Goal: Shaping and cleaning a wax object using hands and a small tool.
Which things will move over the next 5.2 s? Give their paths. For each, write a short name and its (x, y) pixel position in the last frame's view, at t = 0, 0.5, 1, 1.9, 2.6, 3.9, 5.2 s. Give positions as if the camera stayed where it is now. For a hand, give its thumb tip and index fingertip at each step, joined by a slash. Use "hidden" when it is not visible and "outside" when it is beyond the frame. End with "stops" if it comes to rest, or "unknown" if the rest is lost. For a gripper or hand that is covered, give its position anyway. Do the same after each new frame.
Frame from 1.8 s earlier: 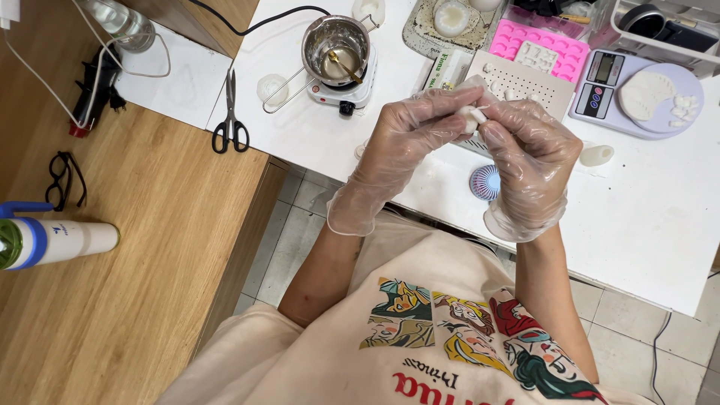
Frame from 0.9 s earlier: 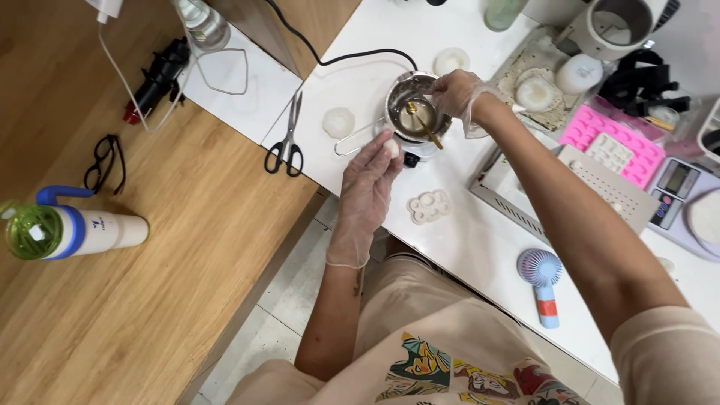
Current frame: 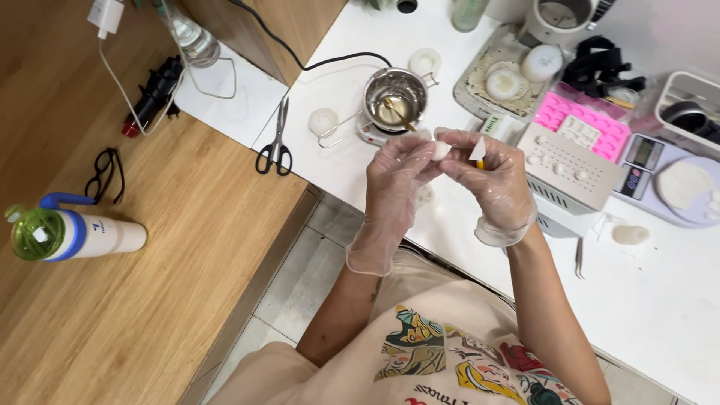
small white wax piece: (439, 151) (477, 164) (482, 166) (479, 160) (481, 164) (422, 103) (395, 88)
yellow-handled scraper with white blade: (479, 161) (525, 176) (504, 171) (495, 176) (497, 173) (433, 103) (418, 82)
left hand: (425, 148)/(424, 140) (463, 163)/(469, 133) (466, 169)/(478, 146) (466, 169)/(477, 144) (466, 170)/(479, 146) (418, 111)/(421, 89) (388, 87)/(393, 79)
right hand: (443, 168)/(440, 140) (499, 165)/(490, 150) (504, 190)/(506, 156) (499, 181)/(499, 153) (498, 178)/(500, 150) (433, 107)/(433, 83) (422, 90)/(413, 75)

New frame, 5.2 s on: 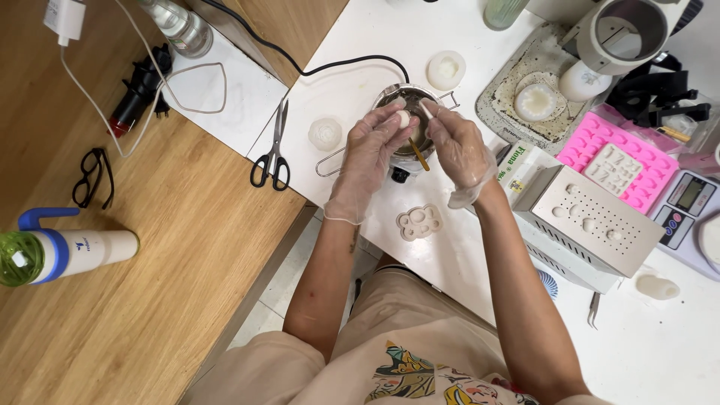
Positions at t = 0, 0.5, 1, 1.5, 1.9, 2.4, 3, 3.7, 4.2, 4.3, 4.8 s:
small white wax piece: (403, 118) (420, 129) (423, 136) (418, 133) (418, 132) (417, 133) (404, 129) (413, 138) (477, 183) (490, 194) (531, 231)
yellow-handled scraper with white blade: (430, 115) (436, 145) (441, 145) (435, 147) (434, 143) (430, 141) (435, 125) (443, 148) (518, 203) (529, 217) (581, 271)
left hand: (395, 117)/(402, 105) (408, 127)/(423, 112) (414, 135)/(428, 116) (410, 133)/(422, 112) (410, 134)/(422, 113) (409, 133)/(420, 114) (393, 126)/(402, 109) (403, 135)/(407, 126) (463, 173)/(468, 155) (476, 182)/(483, 164) (501, 216)/(517, 194)
right hand: (434, 126)/(425, 105) (435, 153)/(436, 127) (440, 154)/(442, 130) (436, 156)/(435, 129) (435, 152)/(434, 127) (433, 146)/(430, 125) (437, 132)/(430, 117) (411, 161)/(411, 123) (470, 204)/(482, 172) (480, 216)/(493, 182) (515, 262)/(546, 228)

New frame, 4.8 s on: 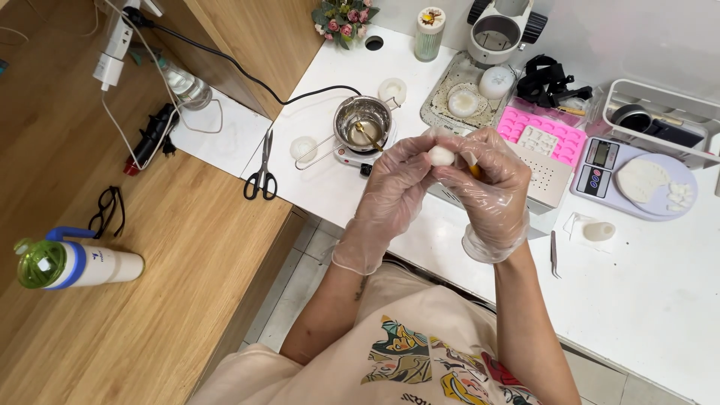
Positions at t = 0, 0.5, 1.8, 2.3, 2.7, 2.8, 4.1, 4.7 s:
small white wax piece: (441, 156) (428, 159) (422, 184) (424, 173) (423, 169) (424, 168) (422, 155) (428, 157)
yellow-handled scraper with white blade: (474, 169) (458, 165) (451, 189) (452, 178) (457, 168) (458, 167) (444, 164) (451, 165)
left hand: (423, 155)/(432, 140) (410, 151)/(424, 146) (402, 170)/(423, 177) (402, 169)/(422, 180) (406, 162)/(434, 162) (406, 160)/(439, 155) (418, 165)/(423, 139) (428, 171)/(431, 144)
right hand: (431, 174)/(442, 141) (412, 179)/(424, 140) (407, 205)/(419, 169) (413, 188)/(419, 158) (413, 189)/(418, 154) (413, 188)/(418, 153) (441, 172)/(442, 167) (446, 172)/(450, 165)

